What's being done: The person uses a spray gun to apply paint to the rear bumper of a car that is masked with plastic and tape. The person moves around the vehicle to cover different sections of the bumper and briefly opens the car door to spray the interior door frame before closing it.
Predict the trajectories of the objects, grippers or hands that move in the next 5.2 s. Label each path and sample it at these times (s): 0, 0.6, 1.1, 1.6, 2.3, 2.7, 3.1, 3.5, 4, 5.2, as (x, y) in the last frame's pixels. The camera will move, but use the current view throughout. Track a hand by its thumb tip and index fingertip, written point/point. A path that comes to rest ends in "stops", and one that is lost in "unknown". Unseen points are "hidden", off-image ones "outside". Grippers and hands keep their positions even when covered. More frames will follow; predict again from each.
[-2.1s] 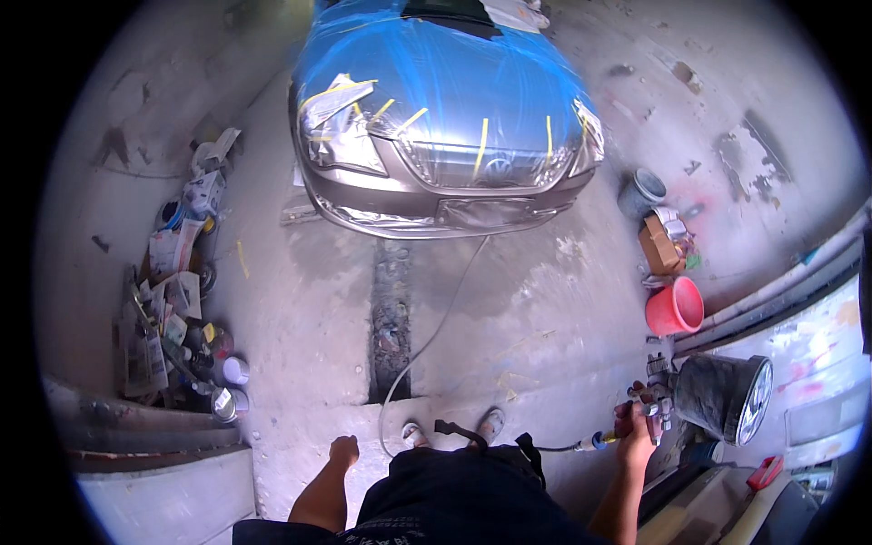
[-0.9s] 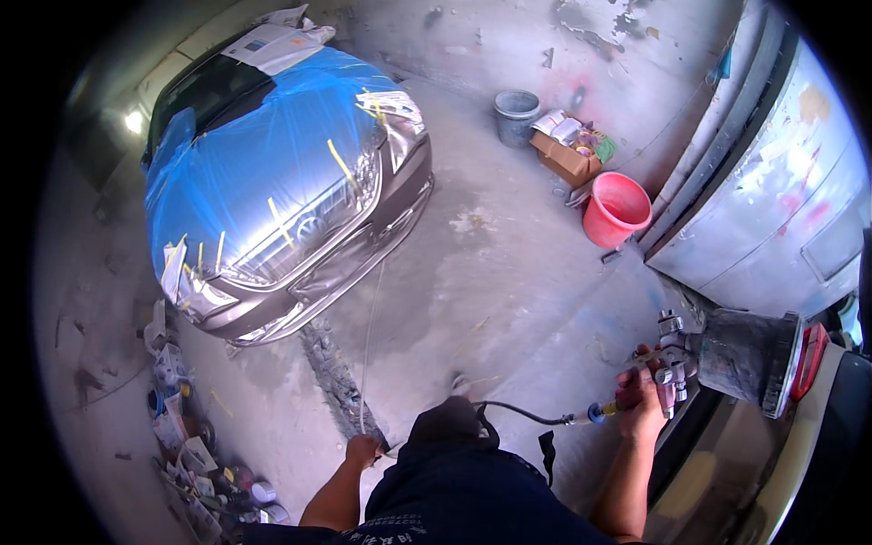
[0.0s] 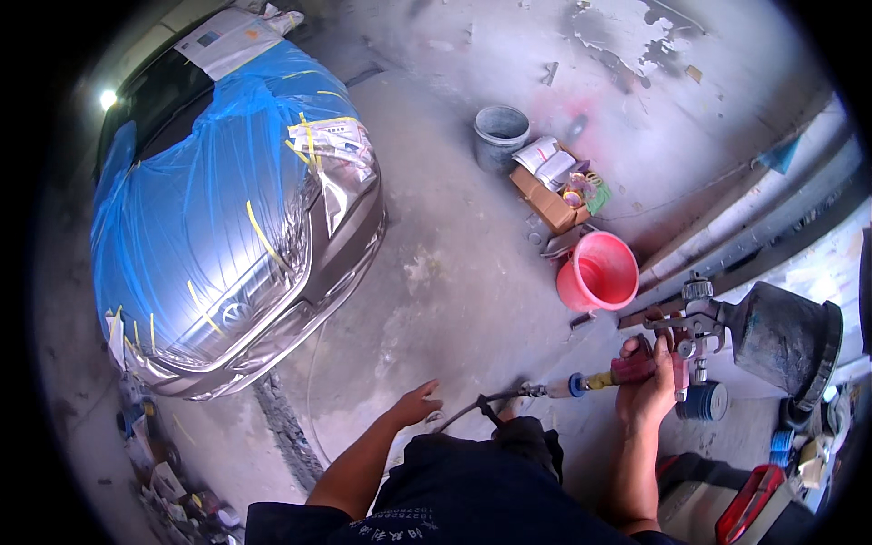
paint spray gun with cup: (736, 331) (711, 107) (672, 40) (606, 22) (528, 6) outside outside outside outside outside
gray air hose: (463, 411) (497, 339) (515, 344) (510, 283) (495, 234) (473, 209) (457, 177) (447, 142) (409, 116) (370, 73)
left hand: (441, 405)/(435, 379) (480, 355)/(476, 344) (489, 430)/(483, 434) (552, 369)/(549, 379) (560, 248)/(564, 258) (531, 208)/(537, 217) (510, 167)/(517, 176) (489, 128)/(496, 136) (449, 102)/(451, 112) (397, 60)/(401, 64)
right hand: (662, 342)/(669, 316) (677, 126)/(670, 114) (661, 53)/(651, 46) (591, 39)/(589, 35) (519, 21)/(518, 19) (471, 10)/(471, 9) (438, 9)/(436, 8) (418, 1)/(415, 1) outside outside

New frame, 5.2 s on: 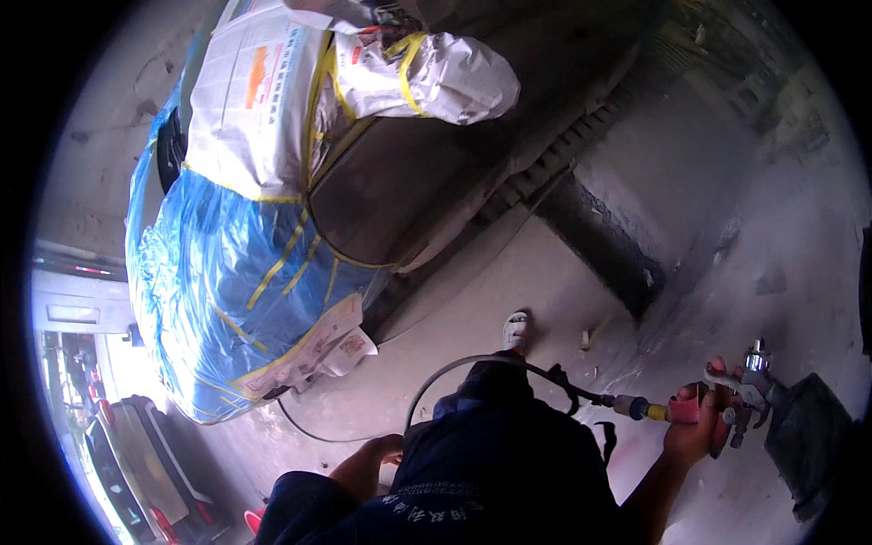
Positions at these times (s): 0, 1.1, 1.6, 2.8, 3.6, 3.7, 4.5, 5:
paint spray gun with cup: (771, 409) (772, 142) (780, 157) (777, 128) (765, 65) (765, 64) (745, 45) (737, 42)
gray air hose: (433, 379) (546, 382) (554, 346) (606, 250) (667, 180) (671, 171) (700, 202) (688, 170)
left hand: (418, 451)/(420, 452) (584, 442)/(588, 444) (579, 415)/(578, 415) (638, 294)/(631, 306) (696, 203)/(692, 212) (701, 191)/(695, 201) (728, 221)/(725, 226) (700, 172)/(695, 183)
right hand: (706, 393)/(718, 372) (747, 163)/(744, 149) (751, 172)/(749, 158) (756, 132)/(753, 128) (750, 69)/(748, 67) (750, 68)/(747, 67) (737, 53)/(731, 49) (727, 55)/(721, 52)

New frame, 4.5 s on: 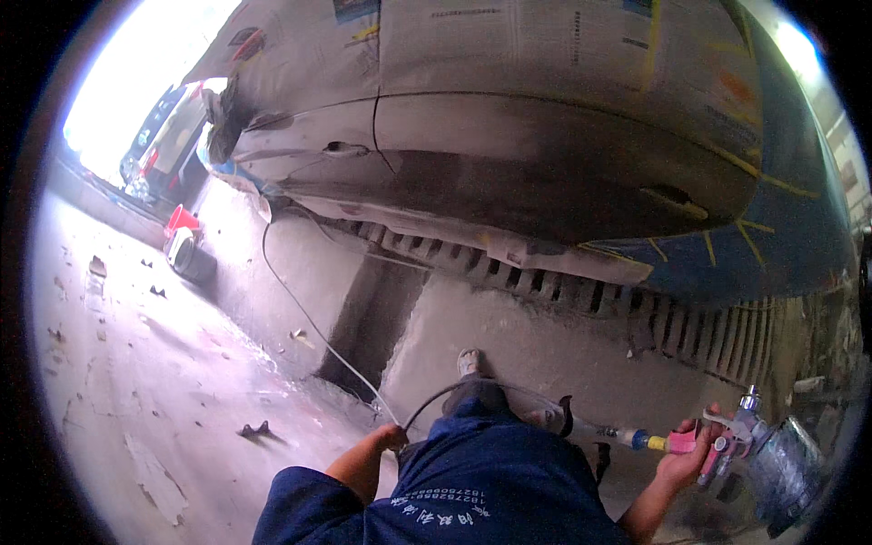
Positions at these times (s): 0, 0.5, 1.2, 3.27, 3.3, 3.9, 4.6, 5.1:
paint spray gun with cup: (758, 450) (718, 413) (520, 304) (481, 343) (481, 344) (484, 367) (490, 370) (495, 366)
gray air hose: (420, 407) (434, 374) (354, 367) (281, 252) (281, 252) (288, 250) (290, 251) (284, 242)
newspaper-masked front car door: (313, 129) (313, 129) (313, 129) (313, 129) (313, 129) (313, 129) (344, 132) (344, 139)
left hand: (401, 448)/(399, 445) (428, 388)/(428, 391) (390, 391)/(397, 401) (358, 175)/(364, 172) (359, 175)/(365, 171) (366, 169)/(377, 167) (365, 163)/(369, 162) (358, 180)/(367, 176)
right hand: (710, 429)/(721, 414) (653, 392)/(662, 375) (469, 309)/(474, 302) (451, 323)/(459, 320) (451, 324)/(460, 322) (455, 341)/(464, 339) (455, 348)/(465, 345) (462, 345)/(473, 341)

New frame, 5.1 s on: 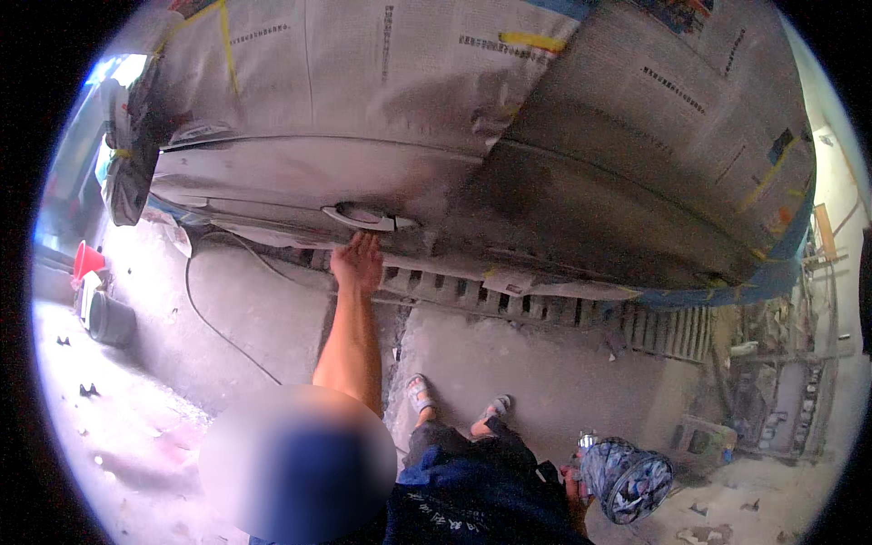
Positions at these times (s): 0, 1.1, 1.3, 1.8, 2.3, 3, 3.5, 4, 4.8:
paint spray gun with cup: (617, 471) (641, 400) (640, 389) (634, 412) (631, 424) (631, 453) (606, 452) (612, 439) (649, 468)
gray air hose: (245, 354) (419, 473) (420, 468) (400, 502) (377, 489) (356, 504) (370, 506) (386, 464) (491, 497)
newspaper-masked front car door: (320, 170) (469, 270) (557, 385) hidden hidden hidden (184, 515) (355, 529) (355, 529)
left hand: (349, 241)/(362, 234) (562, 230)/(524, 206) (518, 344)/(507, 345) outside unknown
right hand: (572, 458)/(574, 448) (612, 418)/(613, 406) (610, 412)/(610, 400) (598, 445)/(596, 429) (589, 466)/(579, 452) (582, 479)/(582, 466) (562, 477)/(556, 475) (580, 464)/(576, 460) (620, 444)/(625, 439)

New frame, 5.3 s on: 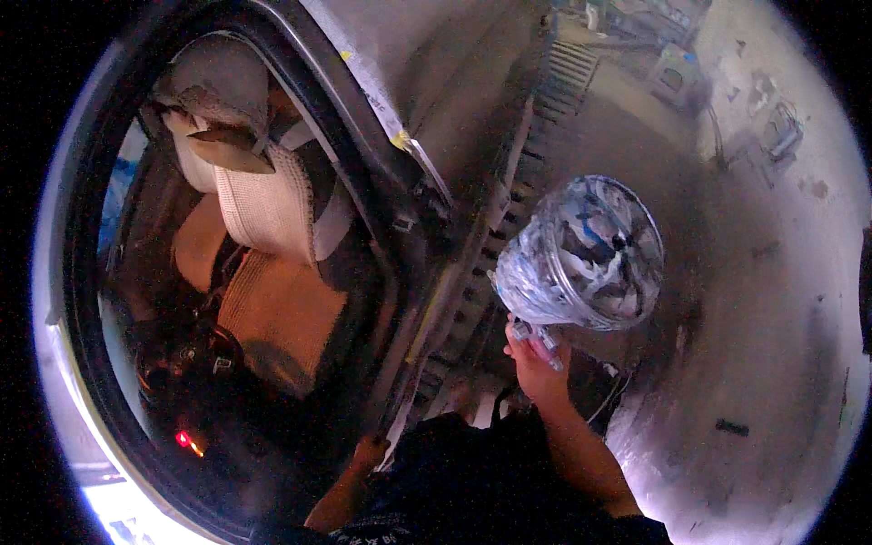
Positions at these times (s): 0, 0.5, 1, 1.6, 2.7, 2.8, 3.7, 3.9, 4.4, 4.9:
paint spray gun with cup: (565, 270) (561, 284) (563, 263) (575, 277) (534, 347) (528, 359) (497, 323) (489, 331) (485, 313) (503, 313)
gray air hose: (609, 395) (590, 412) (586, 404) (588, 397) (589, 421) (585, 422) (581, 415) (581, 410) (582, 409) (594, 419)
left hand: (387, 440)/(381, 436) (379, 437)/(374, 432) (377, 437)/(373, 430) (378, 440)/(377, 436) (351, 428)/(351, 423) (351, 428)/(348, 423) (342, 448)/(342, 446) (336, 455)/(336, 454) (336, 473)/(336, 458) (348, 457)/(344, 447)
right hand: (508, 342)/(514, 328) (498, 343)/(504, 338) (488, 328)/(499, 319) (501, 337)/(509, 331) (487, 368)/(494, 362) (485, 368)/(492, 362) (481, 355)/(488, 348) (481, 353)/(492, 343) (481, 346)/(492, 340) (499, 353)/(506, 347)

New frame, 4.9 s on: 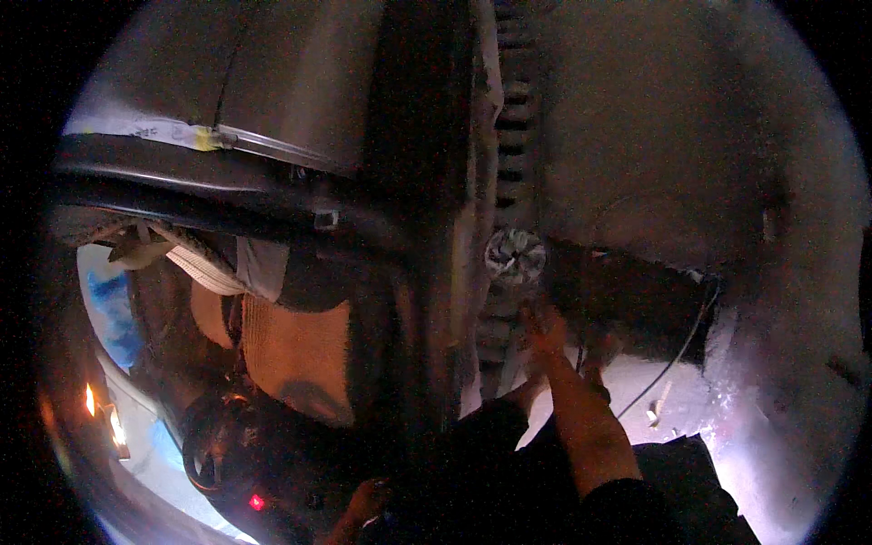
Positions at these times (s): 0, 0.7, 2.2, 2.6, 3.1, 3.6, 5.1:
paint spray gun with cup: (518, 264) (741, 130) outside outside outside outside (709, 21)
gray air hose: (670, 365) hidden (818, 371) (806, 356) (800, 325) (804, 323) (735, 418)
newspaper-masked front car door: (684, 490) (684, 490) (684, 490) hidden hidden hidden outside
left hand: (391, 493)/(386, 481) (477, 419)/(470, 411) unknown
right hand: (529, 316)/(536, 305) (688, 165)/(685, 158) outside/(663, 1) (675, 1)/(665, 11) (653, 18)/(658, 31) (660, 26)/(639, 30) (737, 83)/(725, 81)

